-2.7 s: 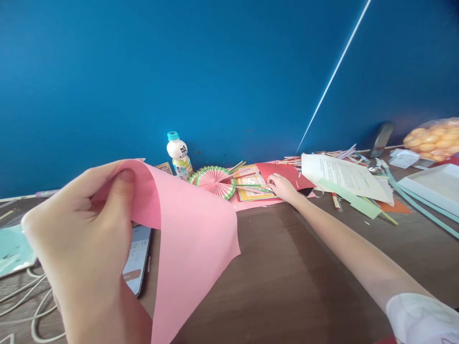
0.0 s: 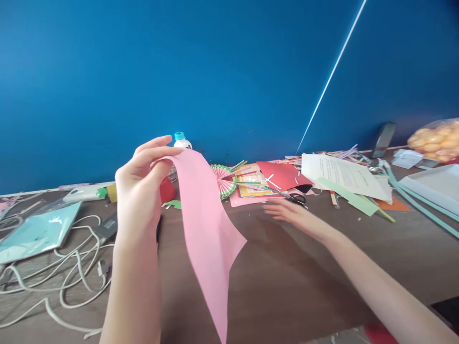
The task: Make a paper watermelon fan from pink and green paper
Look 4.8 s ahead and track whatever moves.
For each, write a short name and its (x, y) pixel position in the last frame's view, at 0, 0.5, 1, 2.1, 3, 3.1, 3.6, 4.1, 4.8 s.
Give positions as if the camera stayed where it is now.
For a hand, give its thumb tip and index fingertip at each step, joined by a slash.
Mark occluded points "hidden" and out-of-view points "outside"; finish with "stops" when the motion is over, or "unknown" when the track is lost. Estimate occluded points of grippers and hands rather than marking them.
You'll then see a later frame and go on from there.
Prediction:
pink paper sheet: (208, 229) (198, 249) (250, 270) (250, 259) (246, 236) (246, 236) (248, 230) (249, 236) (248, 234)
left hand: (171, 164)/(180, 154) (168, 181)/(172, 184) (209, 266)/(226, 248) (216, 279)/(227, 265) (213, 245)/(218, 232) (212, 242)/(222, 235) (218, 239)/(221, 223) (218, 241)/(223, 225) (217, 239)/(218, 223)
right hand: (278, 207)/(267, 201) (240, 225)/(239, 213) (294, 245)/(287, 243) (296, 253)/(300, 265) (271, 218)/(266, 214) (269, 219)/(264, 210) (270, 204)/(262, 206) (243, 238)/(230, 226) (241, 232)/(228, 224)

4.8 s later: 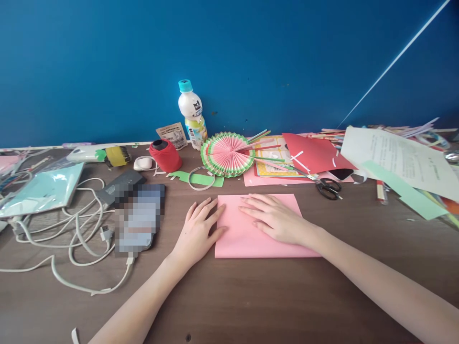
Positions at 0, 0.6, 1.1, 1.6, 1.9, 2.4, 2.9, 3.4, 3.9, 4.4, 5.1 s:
pink paper sheet: (263, 226) (262, 226) (261, 226) (262, 226) (262, 226) (262, 227) (263, 226) (255, 216) (257, 218) (258, 220) (257, 223)
left hand: (223, 226)/(226, 206) (221, 223)/(223, 205) (221, 222)/(224, 205) (221, 222)/(225, 204) (222, 222)/(225, 204) (225, 227)/(225, 203) (225, 229)/(226, 204) (240, 252)/(250, 229) (253, 277)/(251, 241) (251, 283)/(252, 251) (250, 288)/(254, 255)
right hand: (255, 222)/(238, 210) (254, 218)/(237, 207) (254, 219)/(238, 207) (256, 217)/(239, 206) (256, 217)/(239, 206) (256, 218)/(240, 207) (271, 262)/(247, 247) (262, 249)/(244, 239) (264, 277)/(249, 250) (267, 278)/(251, 252) (329, 278)/(307, 255)

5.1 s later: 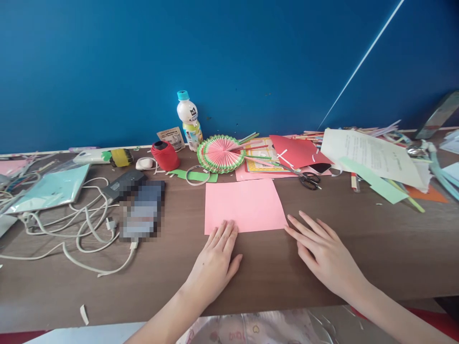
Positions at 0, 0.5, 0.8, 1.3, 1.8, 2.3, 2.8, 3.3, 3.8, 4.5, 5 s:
pink paper sheet: (243, 205) (242, 207) (241, 206) (235, 193) (243, 174) (240, 173) (237, 165) (235, 173) (215, 160) (222, 150) (226, 187)
left hand: (235, 253)/(239, 228) (187, 252)/(196, 239) (225, 243)/(225, 233) (228, 205)/(226, 211) (231, 158)/(231, 165) (209, 154)/(212, 159) (205, 142)/(205, 139) (214, 152)/(217, 162) (176, 143)/(187, 145) (188, 137)/(191, 141) (233, 157)/(235, 148)
right hand: (299, 242)/(283, 228) (298, 235)/(285, 230) (262, 233)/(252, 225) (252, 208)/(249, 213) (243, 158)/(242, 169) (249, 151)/(241, 158) (259, 143)/(249, 150) (253, 147)/(244, 156) (286, 127)/(277, 134) (255, 141)/(261, 138) (236, 150)/(237, 150)

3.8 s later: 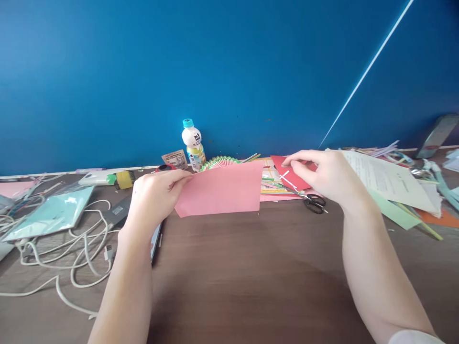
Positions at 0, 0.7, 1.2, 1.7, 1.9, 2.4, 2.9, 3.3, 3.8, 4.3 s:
pink paper sheet: (221, 189) (227, 179) (232, 218) (263, 230) (264, 227) (257, 253) (256, 256) stops
left hand: (184, 179)/(194, 179) (196, 174)/(198, 175) (240, 194)/(241, 181) (247, 196)/(237, 186) (238, 191)/(233, 181) (209, 222)/(211, 205) (242, 230)/(244, 213) (238, 225)/(240, 209) (240, 228)/(243, 208) (241, 228)/(242, 208)
right hand: (292, 163)/(283, 168) (261, 174)/(266, 168) (242, 184)/(243, 182) (242, 191)/(235, 185) (252, 180)/(246, 173) (286, 206)/(281, 203) (255, 221)/(244, 210) stops

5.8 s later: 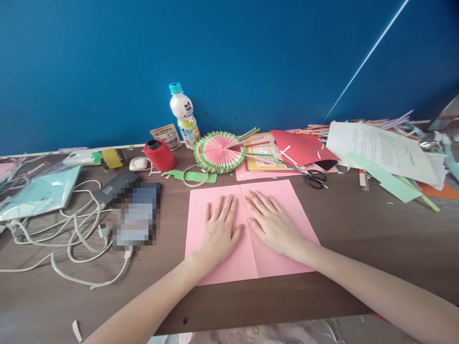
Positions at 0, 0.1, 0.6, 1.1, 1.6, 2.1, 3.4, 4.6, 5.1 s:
pink paper sheet: (248, 229) (249, 229) (214, 239) (205, 239) (196, 231) (191, 232) stops
pink paper half sheet: hidden hidden (283, 228) (290, 229) (266, 230) (266, 230) (265, 225) (263, 227) (263, 227)
green paper strip: (191, 176) (191, 176) (191, 176) (191, 176) (191, 176) (191, 176) (191, 176) (182, 133) (222, 168)
left hand: (241, 224)/(237, 199) (241, 224)/(236, 199) (232, 224)/(228, 201) (227, 227)/(222, 203) (219, 222)/(218, 197) (215, 202)/(218, 191) (226, 196)/(227, 183) (190, 147)/(188, 137) (217, 165)/(208, 146)
right hand: (251, 218)/(244, 198) (252, 218)/(244, 198) (258, 217)/(251, 197) (264, 220)/(256, 199) (239, 216)/(234, 198) (266, 188)/(262, 180) (267, 175)/(261, 174) (303, 164)/(298, 165) (325, 180)/(311, 172)

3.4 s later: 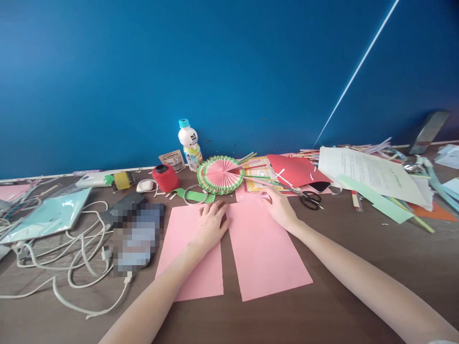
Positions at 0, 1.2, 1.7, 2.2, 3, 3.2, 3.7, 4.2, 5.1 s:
green paper strip: (194, 196) (191, 165) (224, 192) (218, 190) (211, 179) (208, 190) (242, 209) (240, 211) (229, 197)
black-handled scissors: (304, 197) (304, 197) (303, 195) (295, 191) (277, 181) (290, 172) (275, 182) (264, 199) (261, 200)
left hand: (227, 217)/(228, 205) (198, 177)/(197, 169) (220, 191)/(212, 174) (216, 187)/(200, 167) (207, 182)/(208, 181) (204, 179)/(211, 185) (221, 213)/(226, 210) (226, 213)/(234, 200) (233, 202)/(229, 193)
right hand: (264, 198)/(259, 196) (296, 188)/(292, 188) (318, 203)/(305, 195) unknown

